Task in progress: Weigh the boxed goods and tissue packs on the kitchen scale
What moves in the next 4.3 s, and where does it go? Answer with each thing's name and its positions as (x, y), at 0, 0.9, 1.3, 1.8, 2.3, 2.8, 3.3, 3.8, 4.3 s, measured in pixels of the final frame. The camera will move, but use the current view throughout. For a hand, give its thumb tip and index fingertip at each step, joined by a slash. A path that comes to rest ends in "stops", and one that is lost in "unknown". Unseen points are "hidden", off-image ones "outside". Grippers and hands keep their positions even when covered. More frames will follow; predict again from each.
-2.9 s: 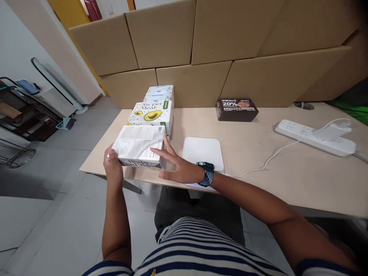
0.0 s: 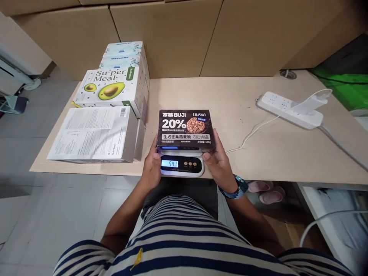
dark brown BUJI oat crisp box: (185, 130) (185, 129) (185, 129) (185, 129) (185, 129) (172, 138) (20, 135) (69, 138) (74, 128)
left hand: (154, 152)/(160, 134) (147, 149)/(154, 132) (149, 150)/(154, 132) (152, 154)/(155, 132) (147, 149)/(149, 128) (91, 269)/(104, 153) unknown
right hand: (201, 154)/(212, 127) (206, 159)/(230, 134) (212, 156)/(234, 133) (212, 156)/(234, 134) (221, 150)/(246, 132) (231, 206)/(253, 132) (120, 209)/(111, 125) (111, 184)/(101, 139) (153, 165)/(155, 129)

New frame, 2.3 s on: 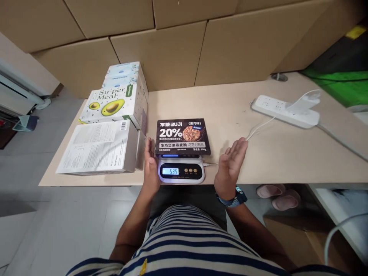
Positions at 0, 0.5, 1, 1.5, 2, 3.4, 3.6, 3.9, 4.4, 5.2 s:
dark brown BUJI oat crisp box: (182, 137) (164, 151) (43, 155) (78, 153) (83, 144) (83, 144) (83, 144) (83, 144) (116, 148) (181, 134)
left hand: (148, 159)/(150, 139) (98, 268)/(108, 167) outside/(9, 164) (27, 179)/(45, 149) (109, 196)/(57, 201) (104, 174)/(114, 168) (104, 172)/(114, 169) (55, 192)/(66, 181) (24, 241)/(48, 173) (142, 154)/(150, 140)
right hand: (220, 156)/(242, 137) (227, 211)/(240, 139) (122, 216)/(114, 142) (115, 195)/(106, 153) (154, 174)/(155, 140) (203, 170)/(212, 152) (205, 169)/(214, 151) (186, 176)/(209, 148) (140, 224)/(161, 138) (230, 162)/(260, 134)

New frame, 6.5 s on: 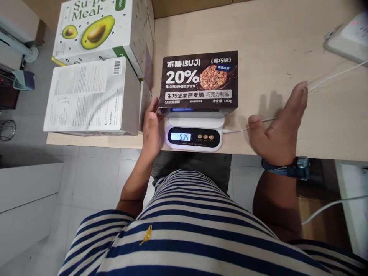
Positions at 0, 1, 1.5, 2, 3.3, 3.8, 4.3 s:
dark brown BUJI oat crisp box: (199, 81) (300, 87) (264, 87) (254, 37) outside stops
white Super Meal box with brown label: (93, 97) (93, 97) (93, 97) (93, 97) (93, 97) (87, 110) (203, 101)
left hand: (149, 115)/(158, 98) (212, 135)/(239, 99) (208, 121)/(211, 101) (192, 121)/(195, 104) (121, 202)/(114, 167) (6, 138)/(60, 112) (166, 167)/(145, 102)
right hand: (238, 127)/(291, 87) (294, 129)/(335, 100) (268, 110)/(300, 80) (245, 62)/(237, 50) (203, 28)/outside (106, 139)/(132, 86) (283, 133)/(262, 80)

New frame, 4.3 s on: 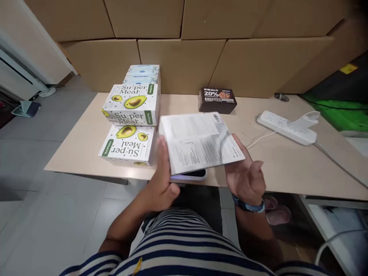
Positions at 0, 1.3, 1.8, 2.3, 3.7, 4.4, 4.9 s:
white Super Meal box with brown label: (200, 143) (197, 132) (196, 133) (197, 132) (238, 82) (225, 82) (223, 82)
left hand: (180, 185)/(166, 140) (169, 148)/(175, 134) unknown
right hand: (249, 165)/(231, 135) (213, 156)/(230, 130) (213, 158)/(224, 134) (208, 161)/(225, 136) (241, 112)/(256, 81) (224, 92)/(226, 89) (216, 104)/(234, 91)

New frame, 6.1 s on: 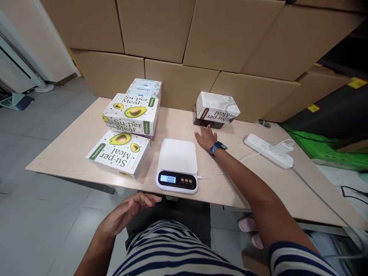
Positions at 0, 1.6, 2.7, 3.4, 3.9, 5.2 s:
Super Meal avocado box: (120, 152) (110, 171) (191, 148) stops
left hand: (134, 198)/(151, 207) (98, 142)/(123, 131) (145, 160)/(165, 145) (146, 156)/(160, 146) (151, 155)/(167, 148) (153, 155)/(169, 150)
right hand: (195, 132)/(201, 128) (141, 208)/(154, 157) (214, 165)/(218, 146) (246, 149)/(252, 133) (260, 149)/(260, 139) (264, 148)/(261, 138)

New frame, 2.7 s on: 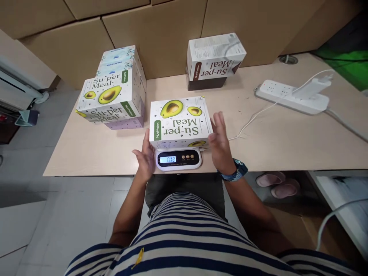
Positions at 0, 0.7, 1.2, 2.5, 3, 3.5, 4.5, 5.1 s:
left hand: (129, 149)/(153, 126) (133, 145)/(150, 129) (136, 142)/(156, 129) (137, 142)/(158, 131) (138, 143)/(158, 129) (139, 143)/(155, 130) (139, 144)/(152, 129) (140, 153)/(148, 128)
right hand: (209, 136)/(214, 112) (252, 105)/(261, 82) (273, 100)/(274, 86) (278, 98)/(275, 85) (275, 98)/(274, 84) (290, 99)/(305, 84) (290, 97)/(301, 83) (284, 97)/(293, 83)

